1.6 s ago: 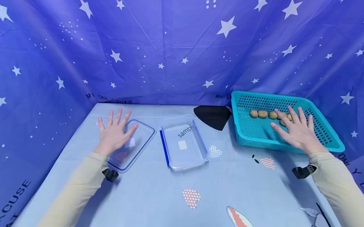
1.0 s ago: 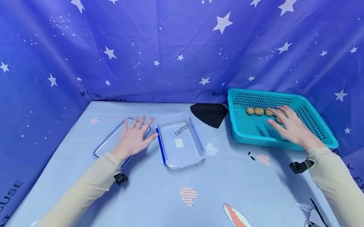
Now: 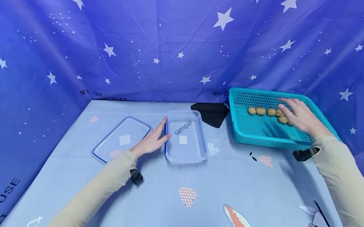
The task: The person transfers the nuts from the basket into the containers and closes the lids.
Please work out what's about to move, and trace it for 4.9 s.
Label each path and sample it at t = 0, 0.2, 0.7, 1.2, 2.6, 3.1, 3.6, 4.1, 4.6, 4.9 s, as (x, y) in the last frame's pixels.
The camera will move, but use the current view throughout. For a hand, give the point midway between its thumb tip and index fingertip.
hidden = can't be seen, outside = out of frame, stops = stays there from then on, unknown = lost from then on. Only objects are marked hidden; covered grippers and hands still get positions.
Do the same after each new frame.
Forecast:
walnut: (251, 111) (251, 111) (251, 111) (251, 111) (252, 111) (251, 115) (250, 106) (248, 101) (243, 101) (241, 100)
right hand: (284, 102) (286, 98) (285, 92) (276, 87) (257, 108) (254, 115) (252, 106) (250, 101) (245, 100) (243, 100)

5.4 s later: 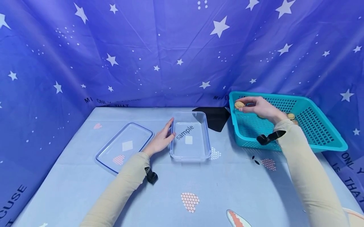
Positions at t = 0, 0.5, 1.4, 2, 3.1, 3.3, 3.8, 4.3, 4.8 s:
walnut: (239, 105) (233, 107) (217, 113) (205, 116) (185, 120) (184, 120) (179, 124) stops
right hand: (242, 105) (235, 108) (219, 113) (206, 117) (186, 121) (185, 120) (187, 119) (192, 120) (202, 120)

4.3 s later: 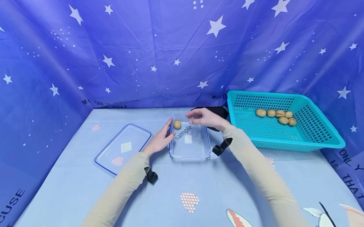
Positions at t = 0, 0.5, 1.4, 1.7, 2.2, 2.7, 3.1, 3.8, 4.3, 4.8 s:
walnut: (261, 113) (261, 113) (261, 113) (261, 113) (261, 113) (261, 113) (261, 113) (260, 113) (255, 114) (253, 116)
right hand: (190, 120) (200, 120) (224, 109) (232, 104) (246, 101) (254, 101) (257, 103) (264, 106) (259, 112) (256, 114)

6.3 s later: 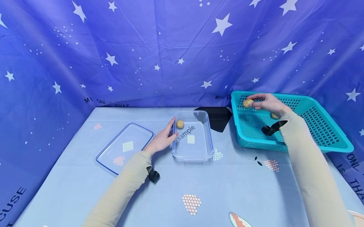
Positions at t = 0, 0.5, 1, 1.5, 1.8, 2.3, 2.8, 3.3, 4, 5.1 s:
walnut: (248, 103) (242, 102) (236, 103) (228, 106) (224, 107) (215, 110) (206, 113) (198, 117) (189, 121) (181, 133)
right hand: (252, 101) (246, 99) (240, 100) (232, 104) (227, 105) (219, 108) (208, 111) (201, 116) (191, 120) (191, 121)

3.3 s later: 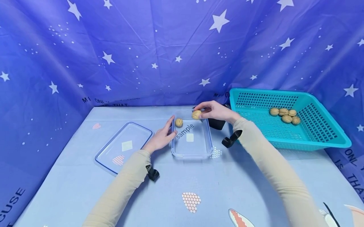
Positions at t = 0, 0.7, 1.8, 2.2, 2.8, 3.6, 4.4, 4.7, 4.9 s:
walnut: (197, 115) (187, 119) (180, 132) stops
right hand: (199, 114) (190, 118) (189, 119) (193, 120) (198, 123) (218, 112) (246, 101) (254, 98) (259, 97)

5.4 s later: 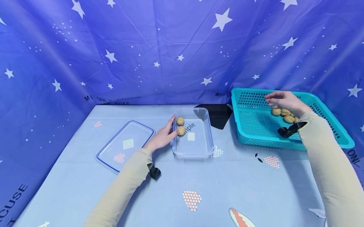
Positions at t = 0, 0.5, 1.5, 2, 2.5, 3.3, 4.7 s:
walnut: (276, 112) (276, 112) hidden hidden (267, 112) (262, 107) (233, 107)
right hand: (270, 98) (276, 101) unknown

